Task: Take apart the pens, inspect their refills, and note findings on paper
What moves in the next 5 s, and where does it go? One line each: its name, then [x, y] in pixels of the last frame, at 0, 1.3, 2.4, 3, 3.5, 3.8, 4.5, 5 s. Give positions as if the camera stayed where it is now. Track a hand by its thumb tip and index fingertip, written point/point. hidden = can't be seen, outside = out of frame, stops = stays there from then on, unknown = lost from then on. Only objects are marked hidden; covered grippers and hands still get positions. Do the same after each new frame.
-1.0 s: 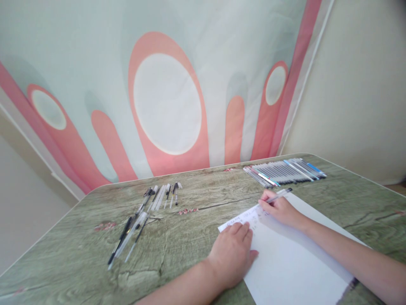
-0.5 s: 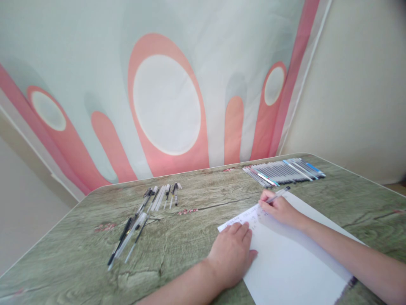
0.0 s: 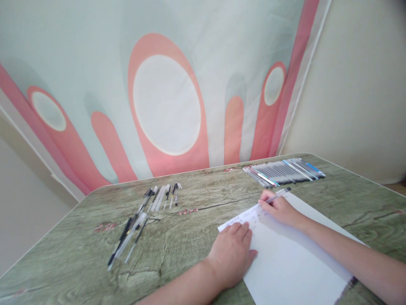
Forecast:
clear pen with black end: [275, 197] [275, 197] [275, 197] [275, 197] [279, 193] [278, 194] [270, 202] [236, 206]
right hand: [261, 202]/[265, 206] [261, 201]/[264, 205] [262, 202]/[265, 205] [262, 202]/[265, 205] [263, 198]/[267, 202] [262, 197]/[265, 200] [262, 200]/[253, 195] [230, 204]/[224, 208]

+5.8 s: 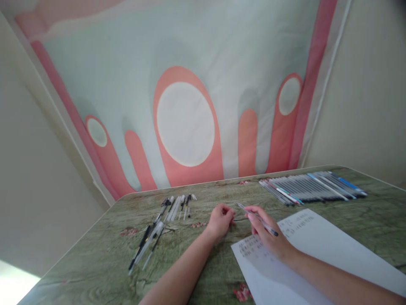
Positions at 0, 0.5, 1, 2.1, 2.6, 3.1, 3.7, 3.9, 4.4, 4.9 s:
clear pen with black end: [259, 220] [257, 219] [257, 220] [258, 220] [258, 219] [251, 231] stops
small pen tip cone: [233, 212] [232, 207] [241, 215] [244, 217] [241, 214] [229, 208] stops
left hand: [233, 210]/[232, 213] [233, 210]/[232, 208] [241, 216]/[239, 213] [245, 219]/[243, 217] [239, 215]/[237, 213] [227, 208]/[224, 207] stops
right hand: [251, 216]/[245, 209] [250, 217]/[244, 212] [248, 225]/[245, 215] [249, 223]/[248, 218] [251, 222]/[246, 213] [248, 232]/[236, 219] stops

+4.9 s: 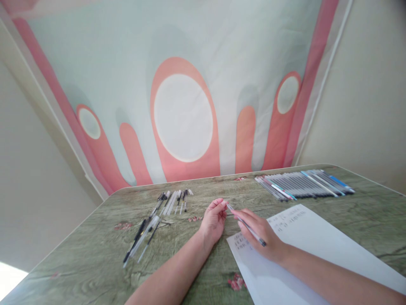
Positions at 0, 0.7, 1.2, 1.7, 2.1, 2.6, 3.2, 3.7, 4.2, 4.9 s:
clear pen with black end: [246, 225] [247, 222] [246, 223] [246, 222] [246, 222] [245, 223] [243, 221] [244, 219] [247, 227] [236, 216]
translucent pen cap: hidden hidden hidden hidden hidden [218, 201] [221, 202] [229, 202] [231, 204] [223, 201]
left hand: [225, 204]/[222, 201] [216, 198]/[217, 195] [197, 198]/[194, 191] [212, 203]/[211, 203] [214, 207]/[214, 205] [217, 198]/[217, 197] [221, 200]/[222, 200] [232, 205]/[229, 197] [240, 212]/[232, 198] [226, 203]/[222, 195]
right hand: [243, 226]/[232, 212] [244, 225]/[233, 211] [242, 225]/[232, 212] [243, 224]/[233, 213] [242, 225]/[233, 213] [244, 226]/[233, 214] [242, 226]/[233, 214] [244, 224]/[234, 215] [246, 231]/[237, 230] [240, 228]/[232, 220]

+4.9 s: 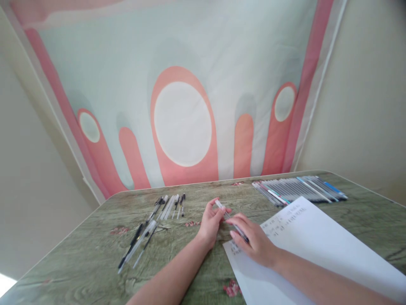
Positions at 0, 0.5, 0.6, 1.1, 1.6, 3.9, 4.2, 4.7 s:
clear pen with black end: [232, 221] [243, 204] [252, 193] [277, 183] [276, 184] hidden [354, 217] [354, 217]
translucent pen cap: [220, 206] [216, 193] [226, 182] [262, 171] [262, 175] hidden [350, 205] [350, 205]
left hand: [223, 208]/[219, 200] [228, 210]/[217, 194] [249, 234]/[238, 204] unknown
right hand: [236, 233]/[228, 226] [240, 218]/[237, 212] [246, 209]/[243, 204] [279, 194]/[277, 191] [284, 194]/[280, 191] unknown

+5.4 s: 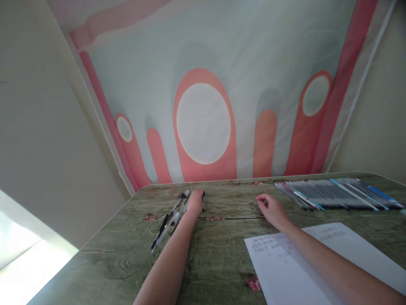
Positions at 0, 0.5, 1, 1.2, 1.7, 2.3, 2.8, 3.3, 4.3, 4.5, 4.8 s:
clear pen with black grip: [204, 200] [205, 201] [214, 205] [221, 207] [238, 214] [242, 214] [248, 208] [256, 206] [250, 200] stops
thin ink refill: hidden hidden hidden hidden hidden hidden hidden hidden [227, 191] [217, 189] [220, 189]
small pen tip cone: hidden hidden hidden hidden hidden hidden [235, 200] [234, 203] [232, 209] stops
left hand: [200, 199]/[205, 191] [202, 198]/[206, 192] [211, 201]/[216, 195] [217, 204]/[222, 198] [235, 209]/[239, 208] [234, 209]/[238, 208] [234, 208]/[237, 204] [247, 213]/[250, 215] [228, 192]/[229, 195] [215, 187]/[217, 190] [216, 188]/[217, 190]
right hand: [261, 203]/[257, 201] [262, 203]/[257, 200] [261, 203]/[258, 201] [261, 203]/[257, 202] [251, 211]/[246, 209] [244, 221]/[245, 222] [252, 211]/[252, 211] [263, 211]/[262, 211] [252, 206]/[249, 203] [254, 205]/[249, 203] unknown

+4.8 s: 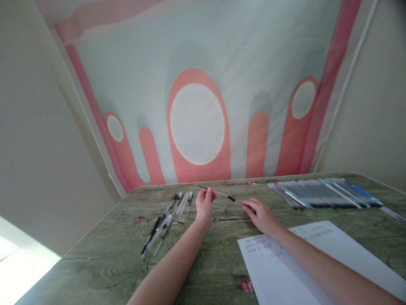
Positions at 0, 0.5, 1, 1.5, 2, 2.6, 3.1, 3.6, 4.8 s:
thin ink refill: [214, 191] [213, 191] [222, 191] [240, 197] [239, 199] [238, 198] hidden hidden hidden
small pen tip cone: [226, 210] [226, 210] [226, 210] hidden hidden [222, 208] [222, 195] stops
left hand: [209, 189]/[210, 191] [210, 189]/[211, 192] [224, 194]/[225, 191] [226, 205]/[220, 209] [227, 209]/[221, 210] [224, 208]/[224, 210] [215, 193]/[216, 193] [219, 194]/[220, 194] [222, 196]/[223, 196]

